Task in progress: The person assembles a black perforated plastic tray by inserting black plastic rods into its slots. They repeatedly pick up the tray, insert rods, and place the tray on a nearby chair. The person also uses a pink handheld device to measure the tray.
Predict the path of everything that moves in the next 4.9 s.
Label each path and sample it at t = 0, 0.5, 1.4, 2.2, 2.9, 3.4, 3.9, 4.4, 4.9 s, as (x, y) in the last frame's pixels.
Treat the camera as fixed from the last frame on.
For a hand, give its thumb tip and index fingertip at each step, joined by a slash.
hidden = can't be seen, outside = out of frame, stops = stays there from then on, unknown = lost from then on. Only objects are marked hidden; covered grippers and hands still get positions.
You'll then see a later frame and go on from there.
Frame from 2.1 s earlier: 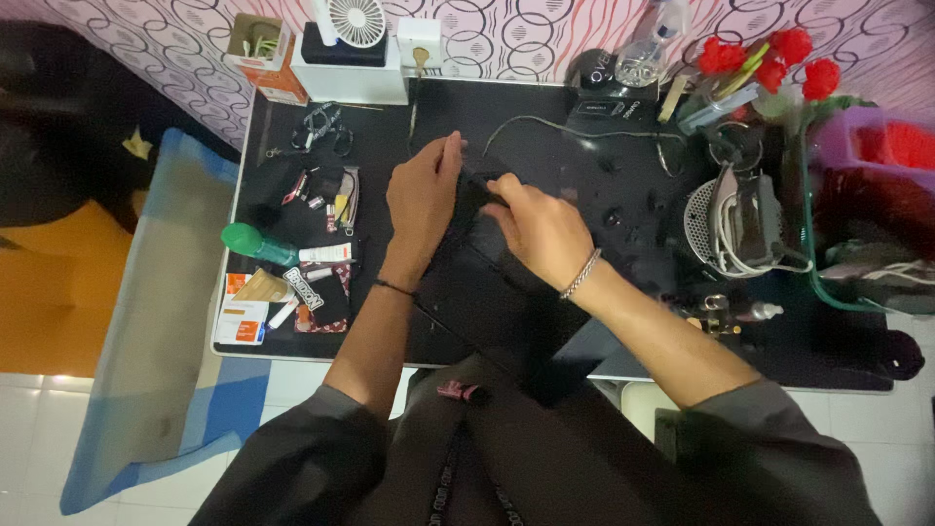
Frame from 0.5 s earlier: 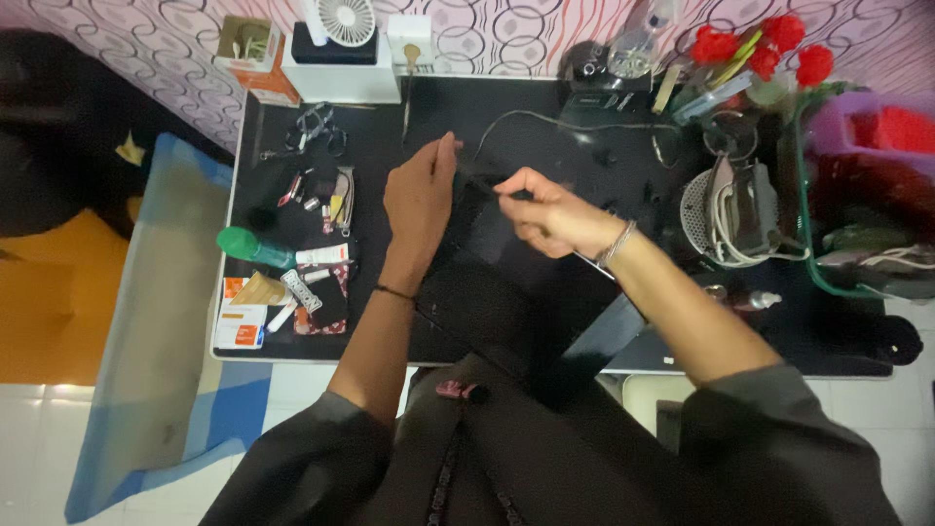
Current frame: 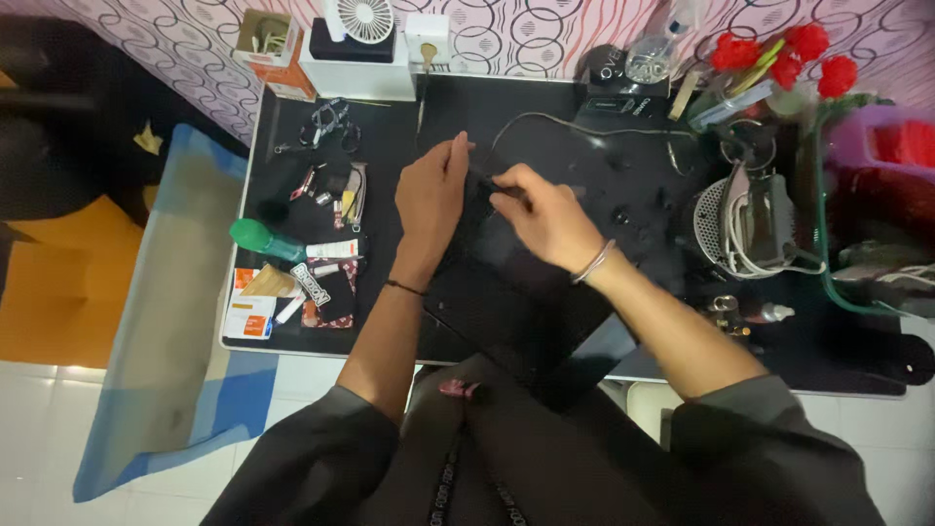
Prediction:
black perforated plastic tray: (453, 241) (450, 244) (462, 214) (438, 245) (426, 198) (405, 213) (397, 225) (404, 219) (411, 195)
black perforated plastic tray: (577, 336) (577, 334) (619, 259) (641, 220) (589, 211) (545, 234) (542, 234) (558, 234) (561, 224)
left hand: (460, 136)/(464, 145) (457, 137)/(463, 146) (448, 194)/(441, 215) (448, 285)/(435, 264) (433, 225)/(423, 242) (407, 239)/(419, 246) (401, 273)/(404, 308) (403, 267)/(402, 294) (424, 248)/(419, 272)
right hand: (491, 197)/(494, 179) (494, 203)/(495, 187) (454, 269)/(468, 261) (494, 227)/(495, 212) (455, 307)/(460, 286) (439, 308)/(440, 303) (419, 308)/(427, 294) (435, 303)/(439, 287) (457, 297)/(487, 293)

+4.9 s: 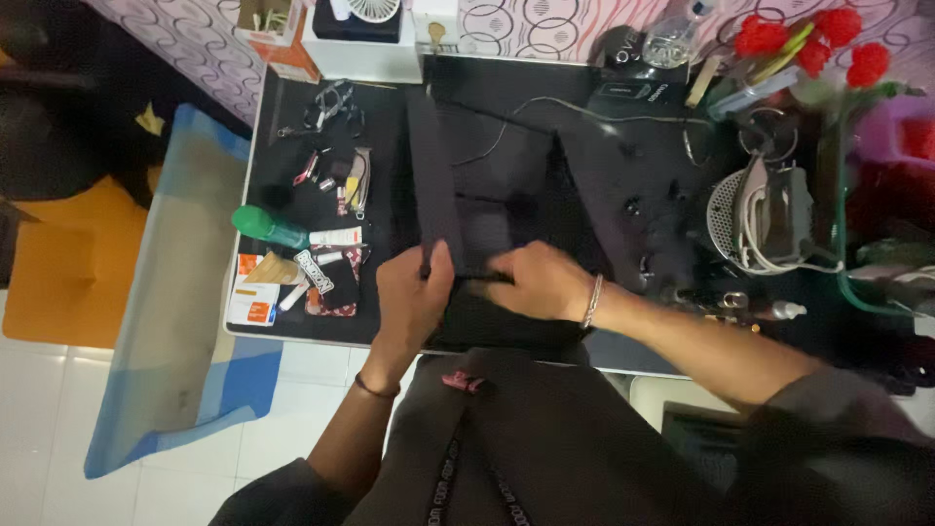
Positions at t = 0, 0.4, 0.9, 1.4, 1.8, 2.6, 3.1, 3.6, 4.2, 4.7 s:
black perforated plastic tray: (431, 190) (418, 184) (438, 182) (429, 189) (416, 196) (387, 180) (363, 190) (353, 216) (359, 178) (353, 167)
black perforated plastic tray: (587, 226) (573, 224) (587, 227) (574, 238) (573, 224) (563, 217) (561, 220) (561, 224) (578, 199) (599, 140)
left hand: (442, 246)/(436, 270) (426, 236)/(418, 266) (436, 256)/(422, 281) (430, 245)/(421, 275) (410, 235)/(410, 273) (352, 221)/(354, 257) (329, 197)/(332, 248) (298, 200)/(317, 236) (321, 220)/(320, 264) (297, 148)/(320, 137)
right hand: (474, 297)/(505, 294) (464, 291)/(467, 261) (469, 286)/(474, 311) (460, 284)/(459, 297) (448, 286)/(454, 256) (506, 254)/(483, 281) (518, 292)/(500, 255) (578, 296)/(605, 198) (593, 270)/(629, 209) (588, 286)/(632, 254)

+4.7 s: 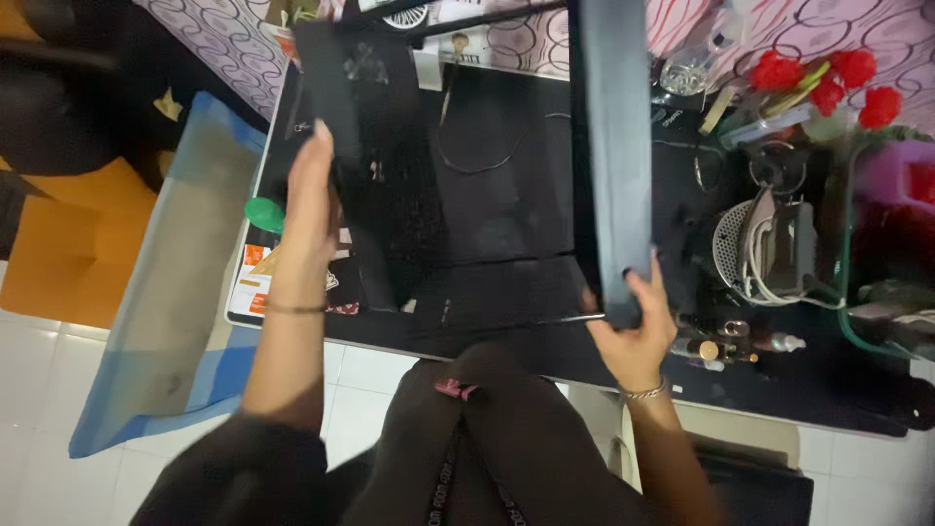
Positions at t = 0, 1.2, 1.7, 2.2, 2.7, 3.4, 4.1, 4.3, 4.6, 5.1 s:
black perforated plastic tray: (373, 164) (414, 233) (437, 157) (331, 138) (390, 138) (310, 132) (423, 132) (582, 221) (800, 395) outside
black perforated plastic tray: (611, 161) (598, 306) (621, 245) (581, 312) (605, 304) (547, 266) (510, 260) (511, 253) (512, 243) (512, 243)
black plastic rod: hidden (568, 180) (550, 202) (586, 246) (742, 323) (611, 298) (536, 348) hidden hidden hidden
black plastic rod: hidden hidden hidden (479, 177) (566, 133) (586, 137) (566, 167) hidden hidden hidden
left hand: (321, 139)/(344, 132) (296, 279)/(375, 293) (447, 177)/(424, 193) (280, 149)/(280, 140) (423, 214)/(399, 182) (380, 265)/(357, 218) (450, 339)/(408, 298) (525, 431)/(518, 393) (643, 517)/outside (728, 485)/(735, 447)
right hand: (588, 301)/(634, 272) (531, 166)/(521, 150) (507, 197)/(505, 173) (548, 222)/(539, 229) (764, 319)/(733, 312) (598, 280)/(603, 293) (531, 354)/(551, 327) (604, 401)/(632, 366) (705, 508)/(730, 461) outside

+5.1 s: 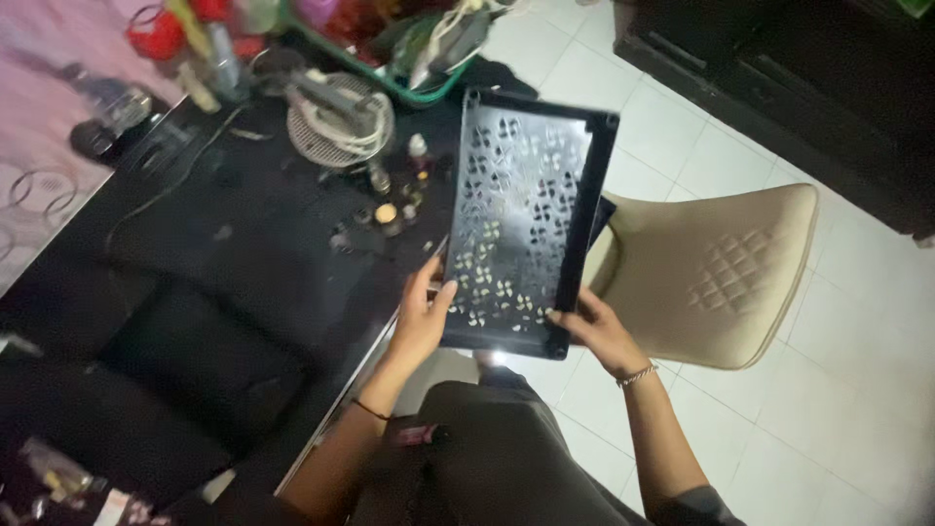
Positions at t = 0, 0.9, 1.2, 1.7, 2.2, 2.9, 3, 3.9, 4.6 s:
black perforated plastic tray: (523, 222) (549, 238) (552, 237) (549, 240) (560, 232) (588, 213) stops
black perforated plastic tray: (202, 365) (202, 365) (202, 365) (202, 365) (202, 365) (202, 365) (202, 365) (107, 391) (150, 345)
black plastic rod: hidden hidden hidden hidden hidden hidden hidden outside (170, 462)
left hand: (452, 286)/(437, 257) (462, 297)/(454, 292) (455, 320)/(447, 316) (452, 344)/(444, 337) (445, 372)/(436, 365) (325, 460)/(319, 463) (300, 477)/(274, 486) outside (182, 473)/(163, 462)
right hand: (553, 317)/(552, 284) (562, 277)/(565, 273) (563, 277)/(570, 273) (563, 283)/(574, 277) (569, 281)/(582, 274) (446, 311)/(441, 305) (399, 340)/(389, 330) (154, 488)/(129, 483) (203, 391)/(183, 320)

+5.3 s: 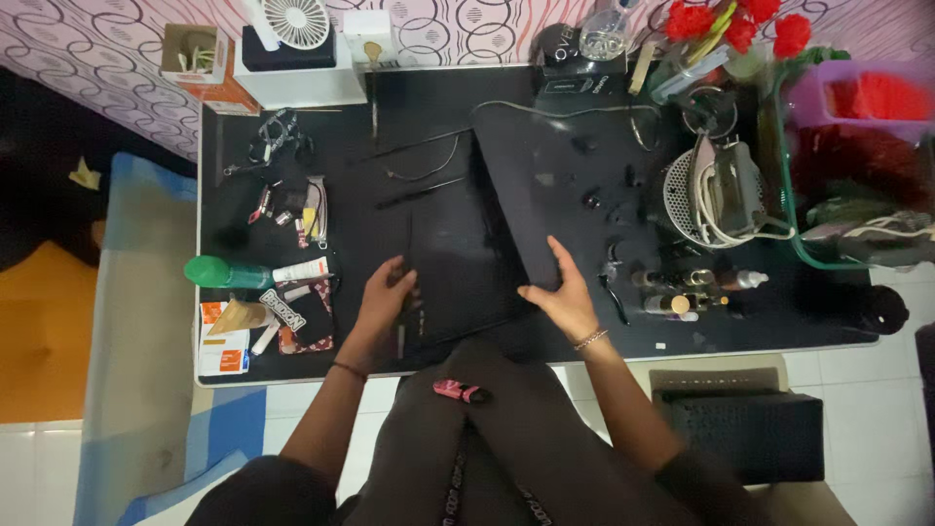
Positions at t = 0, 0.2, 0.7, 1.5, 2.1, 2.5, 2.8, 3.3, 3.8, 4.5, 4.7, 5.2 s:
black perforated plastic tray: (511, 216) (506, 223) (505, 223) (548, 264) (588, 252) (602, 252) (568, 257) (522, 241) (532, 247) (545, 248) (545, 241) (537, 247)
black plastic rod: (409, 270) (450, 256) (510, 272) (745, 446) (765, 461) hidden hidden hidden hidden hidden hidden hidden
black plastic rod: (413, 145) (413, 153) (418, 159) hidden hidden hidden hidden (446, 186) (447, 197) (448, 216) (447, 204) (440, 213)
left hand: (416, 274)/(409, 259) (456, 262)/(451, 250) (516, 268)/(505, 263) (615, 363)/(624, 336) (603, 349)/(603, 319) (613, 357)/(616, 327) (582, 346)/(589, 322) (486, 201)/(482, 176) (494, 190)/(495, 203) (488, 182)/(493, 204) (506, 187)/(497, 178) (486, 181)/(485, 203)
right hand: (520, 290)/(547, 237) (516, 300)/(545, 250) (535, 318)/(537, 301) (687, 456)/(695, 452) (730, 460)/(734, 457) (693, 398)/(692, 390) (589, 303)/(609, 279) (525, 283)/(562, 251) (537, 294)/(570, 267) (556, 297)/(586, 261) (551, 295)/(584, 257) (553, 304)/(584, 261)

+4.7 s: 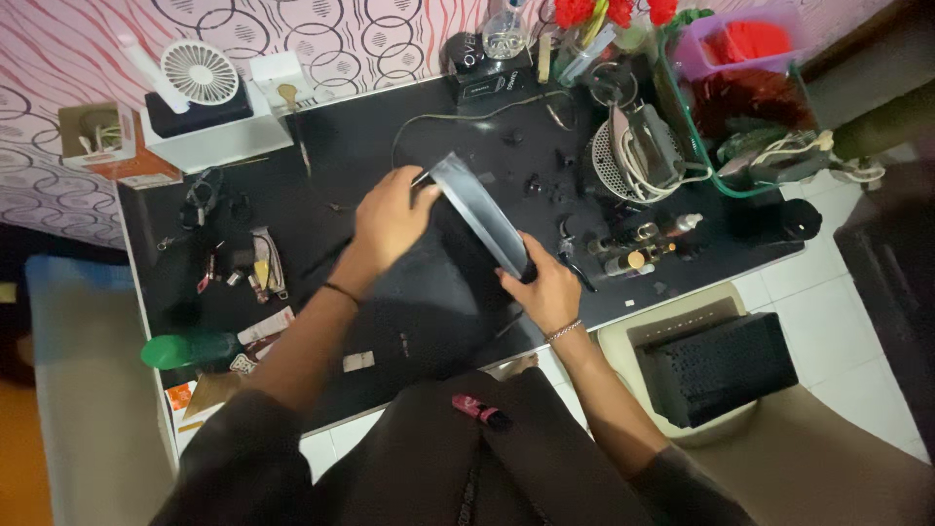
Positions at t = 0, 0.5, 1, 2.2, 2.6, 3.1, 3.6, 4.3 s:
black perforated plastic tray: (481, 226) (474, 233) (472, 233) (586, 221) (495, 262) (508, 267) (537, 250) (550, 254)
black plastic rod: (380, 212) (376, 224) (372, 217) (380, 245) hidden hidden hidden hidden
black plastic rod: hidden hidden hidden (435, 299) (434, 351) (431, 417) (481, 419) (557, 421)
left hand: (432, 183)/(422, 179) (412, 184)/(418, 206) (414, 180)/(409, 203) (349, 231)/(341, 223) (433, 245)/(442, 252) (446, 226)/(467, 238) (522, 262)/(507, 248) (550, 262)/(528, 253)
right hand: (499, 274)/(520, 232) (503, 282)/(520, 235) (496, 283)/(514, 236) (606, 259)/(612, 243) (551, 271)/(525, 272) (569, 284)/(549, 271) (726, 314)/(739, 308) (762, 325)/(773, 317)

